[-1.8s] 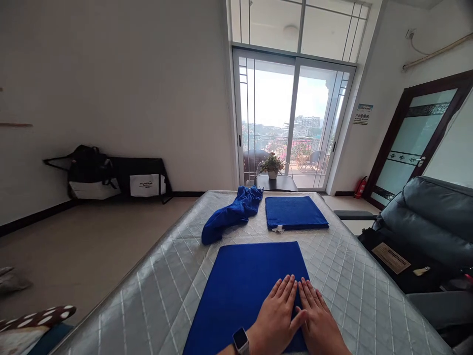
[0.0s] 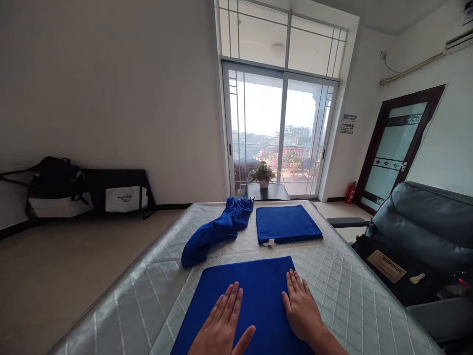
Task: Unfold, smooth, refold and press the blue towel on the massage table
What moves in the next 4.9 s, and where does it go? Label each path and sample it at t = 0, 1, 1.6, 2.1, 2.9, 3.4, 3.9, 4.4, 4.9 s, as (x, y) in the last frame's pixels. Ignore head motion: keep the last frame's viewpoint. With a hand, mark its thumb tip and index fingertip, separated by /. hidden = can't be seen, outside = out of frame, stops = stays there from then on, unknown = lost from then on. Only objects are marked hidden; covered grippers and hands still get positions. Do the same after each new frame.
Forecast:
left hand: (234, 340)/(232, 300) (219, 310)/(212, 285) (222, 309)/(212, 284) (221, 309)/(210, 285) (275, 281)/(268, 264) (228, 281)/(219, 264) stops
right hand: (284, 293)/(288, 274) (284, 293)/(288, 274) (279, 272)/(282, 258) (280, 271)/(283, 258) (281, 272)/(284, 258) (281, 272)/(283, 257) (280, 271)/(284, 258) (283, 283)/(288, 268) unknown

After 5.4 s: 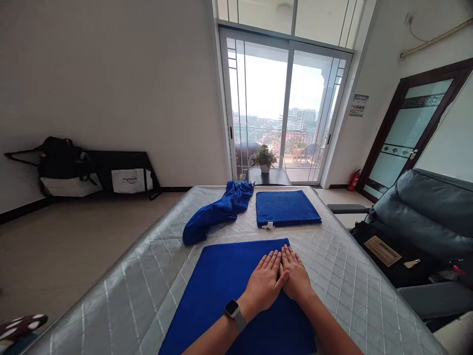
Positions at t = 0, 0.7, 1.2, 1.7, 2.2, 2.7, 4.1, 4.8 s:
left hand: (289, 275)/(285, 255) (212, 278)/(207, 257) (215, 276)/(208, 257) (214, 276)/(208, 256) (233, 277)/(225, 256) (274, 282)/(271, 259) (211, 297)/(206, 267) (212, 292)/(208, 268)
right hand: (281, 267)/(280, 251) (278, 263)/(282, 249) (278, 263)/(282, 249) (275, 277)/(282, 259) (277, 277)/(282, 259) (278, 277)/(282, 260) (277, 281)/(282, 263) (275, 278)/(281, 259)

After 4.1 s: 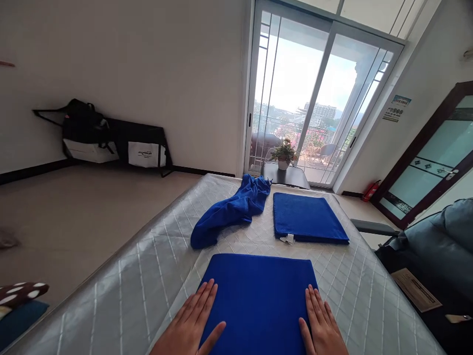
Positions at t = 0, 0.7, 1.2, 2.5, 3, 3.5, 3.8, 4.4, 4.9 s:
left hand: (218, 331)/(215, 288) (221, 329)/(218, 289) (222, 331)/(219, 292) outside/(203, 334) outside/(198, 331) (317, 350)/(310, 303) (254, 330)/(250, 289) (229, 316)/(218, 282) (228, 314)/(218, 280)
right hand: (297, 320)/(302, 293) (300, 324)/(306, 293) outside/(314, 329) outside/(317, 328) (301, 321)/(306, 292) (303, 326)/(300, 296) (303, 320)/(305, 291) (300, 298)/(304, 274) (297, 281)/(302, 263)

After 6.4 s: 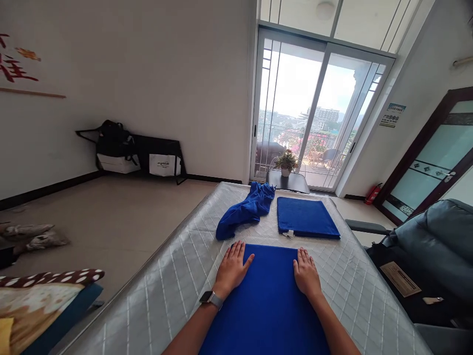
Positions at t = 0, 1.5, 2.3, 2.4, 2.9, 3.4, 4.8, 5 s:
left hand: (253, 257)/(245, 243) (294, 275)/(291, 257) unknown
right hand: (296, 262)/(299, 250) (297, 273)/(299, 258) (296, 265)/(299, 253) (296, 261)/(299, 249) (297, 260)/(299, 249) (299, 265)/(297, 251) (294, 276)/(299, 261) (295, 276)/(299, 261)

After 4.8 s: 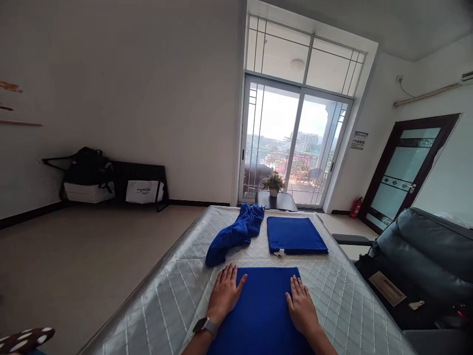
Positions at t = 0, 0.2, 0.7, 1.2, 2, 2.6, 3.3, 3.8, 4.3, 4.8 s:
left hand: (246, 279)/(238, 267) (245, 280)/(240, 267) (280, 296)/(279, 280) (256, 301)/(252, 282) (241, 301)/(231, 282) (239, 302)/(231, 284) (297, 318)/(295, 295) (242, 316)/(238, 293) (240, 316)/(232, 293) (264, 324)/(261, 298)
right hand: (288, 296)/(291, 280) (289, 295)/(291, 280) (290, 296)/(291, 280) (289, 295)/(292, 279) (289, 296)/(292, 280) (290, 307)/(294, 290) (292, 310)/(292, 292) (291, 308)/(295, 291) (292, 315)/(295, 295) (291, 335)/(295, 313)

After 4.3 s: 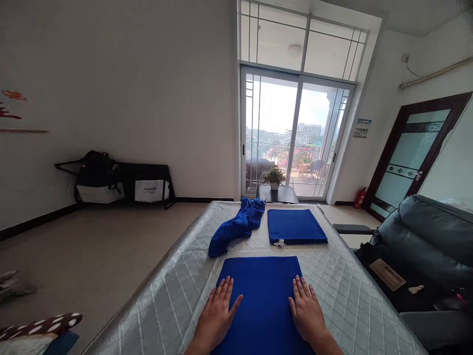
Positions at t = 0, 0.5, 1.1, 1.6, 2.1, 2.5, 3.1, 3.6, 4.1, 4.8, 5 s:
left hand: (240, 300)/(233, 280) (262, 307)/(260, 284) (245, 335)/(245, 304) (227, 345)/(222, 312) (223, 338)/(224, 306) (294, 300)/(291, 279) (233, 291)/(230, 273) (233, 291)/(228, 275) (237, 285)/(227, 269) (271, 272)/(267, 259) (245, 273)/(241, 260)
right hand: (289, 299)/(293, 281) (288, 316)/(293, 297) (290, 316)/(295, 296) (289, 317)/(295, 296) (288, 286)/(291, 272) (290, 292)/(288, 277) (288, 289)/(292, 273) (286, 268)/(289, 257) unknown

